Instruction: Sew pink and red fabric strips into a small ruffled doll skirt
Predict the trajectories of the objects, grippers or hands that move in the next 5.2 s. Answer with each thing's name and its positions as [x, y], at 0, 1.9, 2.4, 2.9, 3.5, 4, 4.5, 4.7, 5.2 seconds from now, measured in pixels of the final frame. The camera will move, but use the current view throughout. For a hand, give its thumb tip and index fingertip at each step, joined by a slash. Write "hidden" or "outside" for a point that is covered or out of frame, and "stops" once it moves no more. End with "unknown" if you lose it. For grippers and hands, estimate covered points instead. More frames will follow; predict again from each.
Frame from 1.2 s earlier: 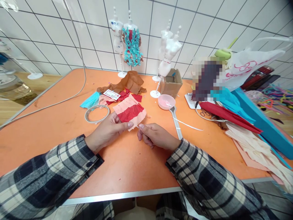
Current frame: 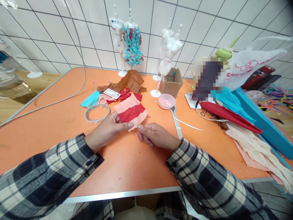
black metal tweezers: [138, 127] [139, 126] [139, 125] [139, 125] [152, 118] [152, 119] [152, 119] [152, 119] [145, 136]
right hand: [136, 125]/[141, 142] [138, 123]/[142, 139] [138, 122]/[141, 139] [138, 123]/[141, 139] [140, 121]/[144, 123] [140, 122]/[144, 124] [140, 121]/[142, 123] [140, 118]/[142, 122] [137, 124]/[137, 135]

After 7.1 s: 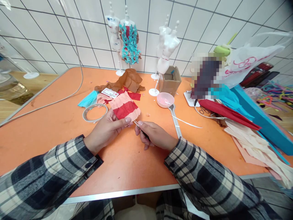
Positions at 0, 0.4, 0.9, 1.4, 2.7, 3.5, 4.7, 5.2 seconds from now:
pink and red striped ruffled skirt piece: [125, 109] [126, 109] [126, 110] [127, 110] [128, 111] [130, 111] [131, 113] [125, 111]
black metal tweezers: [141, 131] [142, 131] [136, 124] [136, 124] [136, 125] [135, 125] [148, 120] [142, 131]
left hand: [133, 120]/[131, 107] [134, 120]/[132, 108] [135, 120]/[131, 108] [135, 120]/[132, 108] [134, 122]/[133, 107] [134, 122]/[134, 108] [137, 124]/[136, 121] [132, 118]/[132, 118]
right hand: [136, 122]/[137, 135] [136, 123]/[137, 134] [135, 124]/[138, 135] [134, 124]/[138, 135] [134, 125]/[138, 136] [134, 125]/[138, 136] [134, 124]/[138, 124] [136, 123]/[136, 132]

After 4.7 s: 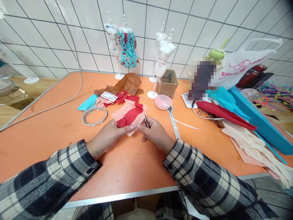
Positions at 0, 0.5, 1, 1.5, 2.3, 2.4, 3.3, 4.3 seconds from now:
pink and red striped ruffled skirt piece: [130, 116] [124, 114] stops
black metal tweezers: [147, 122] [141, 134] [134, 127] [135, 126] [134, 126] [134, 126] [134, 128] [138, 126]
left hand: [136, 127]/[134, 123] [131, 121]/[130, 121] [132, 122]/[135, 115] [133, 122]/[133, 113] [132, 122]/[132, 114] [132, 121]/[132, 113] [132, 124]/[135, 114] [130, 122]/[133, 115]
right hand: [133, 127]/[137, 126] [135, 126]/[135, 134] [132, 127]/[136, 135] [131, 127]/[138, 135] [132, 127]/[138, 135] [132, 126]/[138, 135] [131, 129]/[139, 137] [130, 134]/[136, 135]

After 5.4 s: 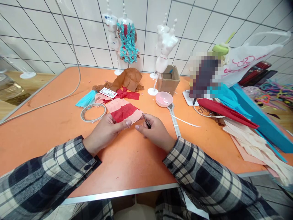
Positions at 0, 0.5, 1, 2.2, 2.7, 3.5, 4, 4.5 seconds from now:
black metal tweezers: [147, 122] [147, 121] [149, 120] [146, 126] [137, 130] [133, 123] stops
right hand: [135, 127]/[136, 125] [134, 126]/[138, 126] [135, 124]/[136, 123] [141, 114]/[137, 123] [133, 123]/[134, 133] stops

